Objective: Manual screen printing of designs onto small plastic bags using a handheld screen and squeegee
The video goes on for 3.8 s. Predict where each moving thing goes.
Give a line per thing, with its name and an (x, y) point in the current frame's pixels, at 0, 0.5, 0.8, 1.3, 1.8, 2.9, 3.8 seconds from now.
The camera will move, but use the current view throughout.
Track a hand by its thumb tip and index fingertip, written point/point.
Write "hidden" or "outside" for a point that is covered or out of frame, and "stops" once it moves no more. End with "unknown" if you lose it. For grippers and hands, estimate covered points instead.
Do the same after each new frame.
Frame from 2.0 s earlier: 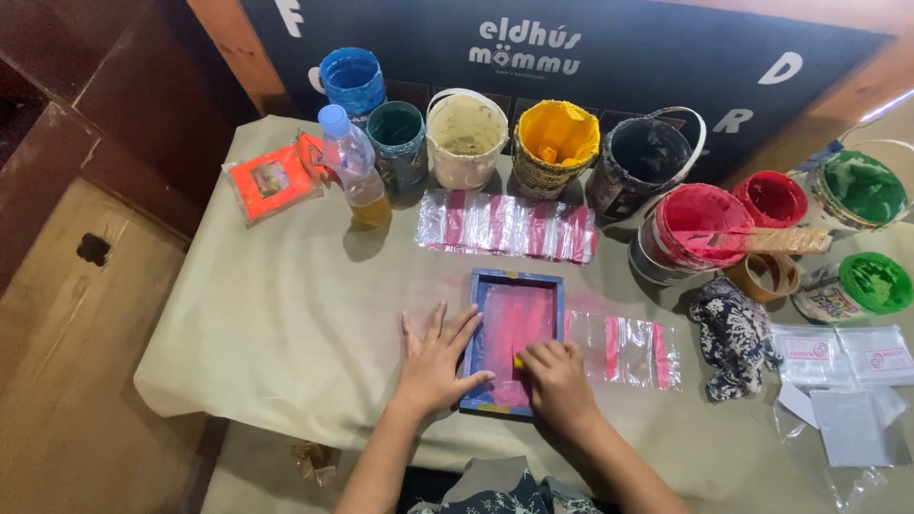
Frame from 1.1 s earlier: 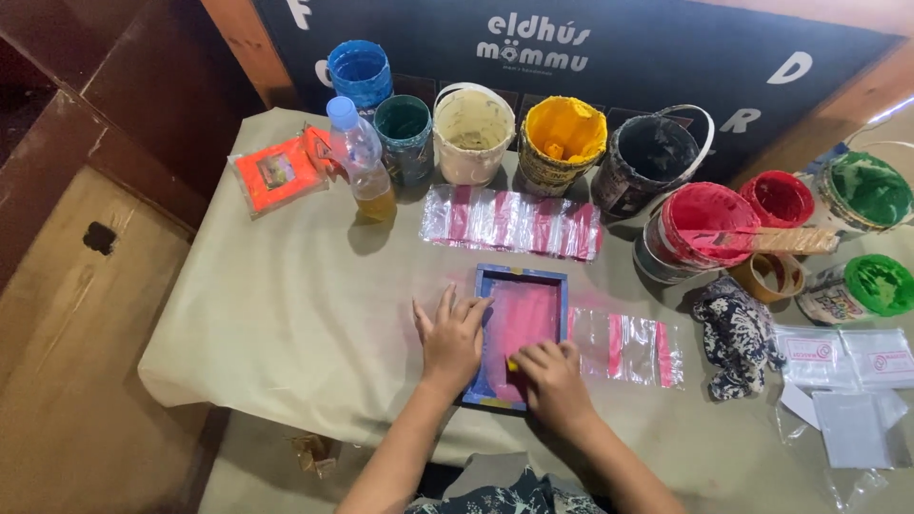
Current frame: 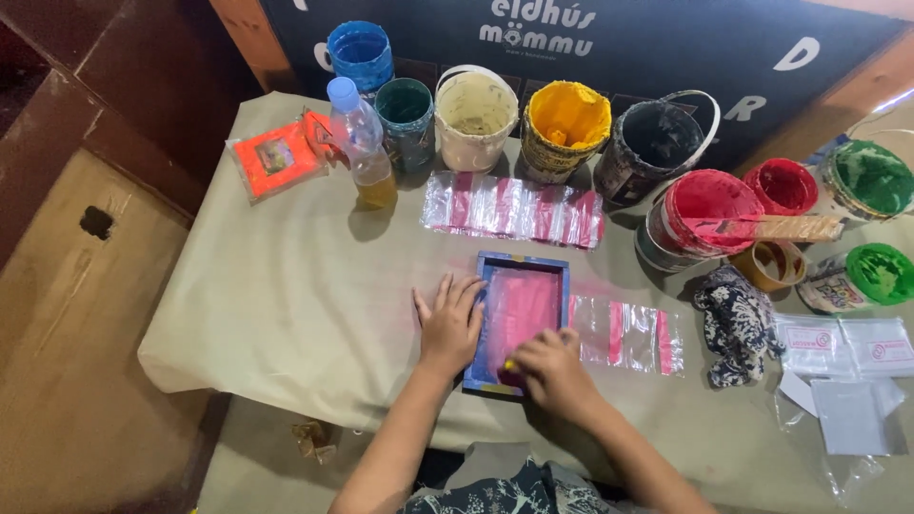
small yellow squeegee: (513, 366) (514, 318) (517, 376) (535, 292) (532, 369) (529, 357) (513, 345)
right hand: (525, 368)/(507, 366) (525, 330)/(509, 315) (526, 381)/(516, 372) (539, 297)/(529, 292) (534, 375)/(526, 368) (537, 371)/(529, 358) (513, 356)/(508, 343)

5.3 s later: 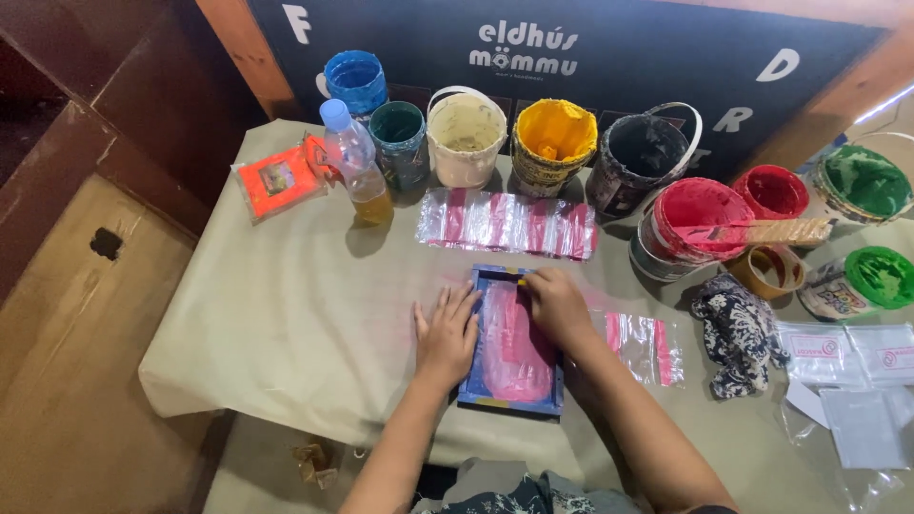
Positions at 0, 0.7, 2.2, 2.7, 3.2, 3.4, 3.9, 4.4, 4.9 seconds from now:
small yellow squeegee: (524, 283) (523, 312) (512, 391) (524, 308) (517, 395) (539, 327) (538, 322) (532, 386) (505, 373)
right hand: (527, 288)/(523, 283) (534, 324)/(520, 313) (526, 396)/(506, 388) (530, 311)/(517, 306) (516, 401)/(513, 389) (547, 345)/(535, 332) (544, 325)/(536, 320) (545, 401)/(533, 385) (501, 376)/(494, 384)

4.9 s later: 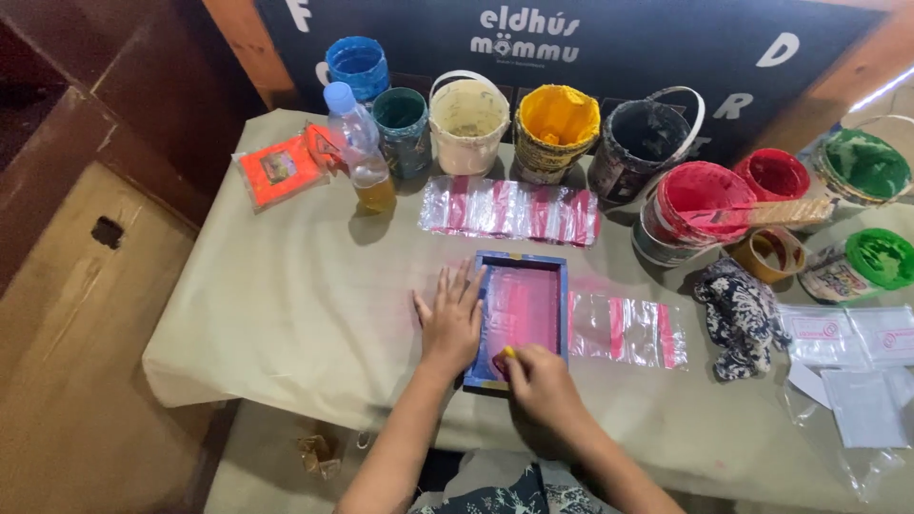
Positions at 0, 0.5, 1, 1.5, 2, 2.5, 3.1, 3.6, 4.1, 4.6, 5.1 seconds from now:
small yellow squeegee: (508, 357) (517, 290) (534, 326) (527, 325) (537, 271) (526, 345) (511, 301) (522, 312) (502, 338) (521, 298) (517, 354)
left hand: (481, 302)/(485, 266) (482, 274)/(489, 253) stops
right hand: (504, 359)/(497, 368) (520, 294)/(514, 287) (537, 334)/(533, 329) (532, 331)/(524, 326) (543, 278)/(536, 273) (534, 352)/(522, 343) (513, 307)/(507, 298) (541, 324)/(521, 307) (508, 343)/(495, 333) (529, 311)/(516, 300) (533, 363)/(513, 350)

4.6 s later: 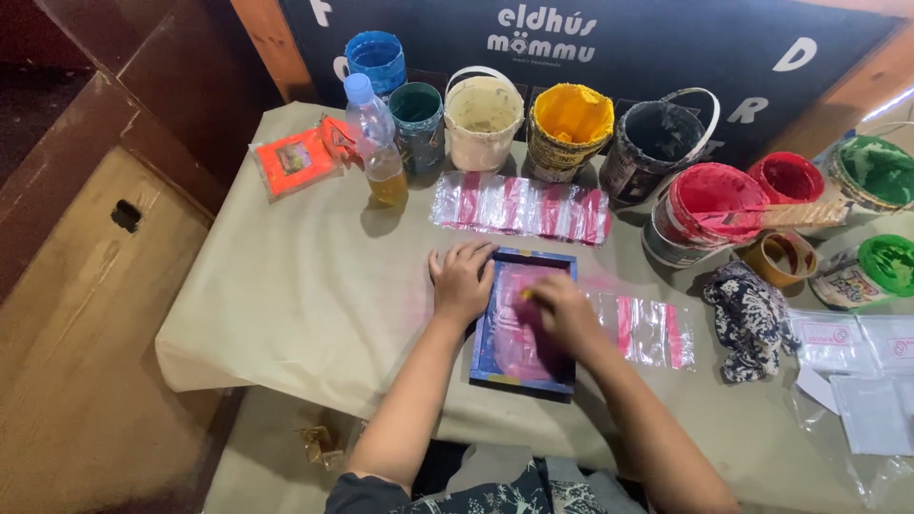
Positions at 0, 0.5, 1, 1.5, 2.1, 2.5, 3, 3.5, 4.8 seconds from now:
small yellow squeegee: (530, 294) (524, 350) (551, 267) (535, 345) (532, 376) (540, 377) (540, 377) (536, 375) (531, 374)
left hand: (491, 264)/(496, 247) (491, 262)/(496, 246) (493, 263)/(495, 248) (492, 262)/(495, 247) (491, 261)/(493, 247) (492, 265)/(474, 269) (496, 281)/(485, 285) stops
right hand: (538, 307)/(524, 296) (540, 359)/(520, 345) (556, 275)/(547, 269) (543, 356)/(529, 344) (538, 390)/(532, 368) (611, 340)/(610, 318) (603, 343)/(602, 321) stops

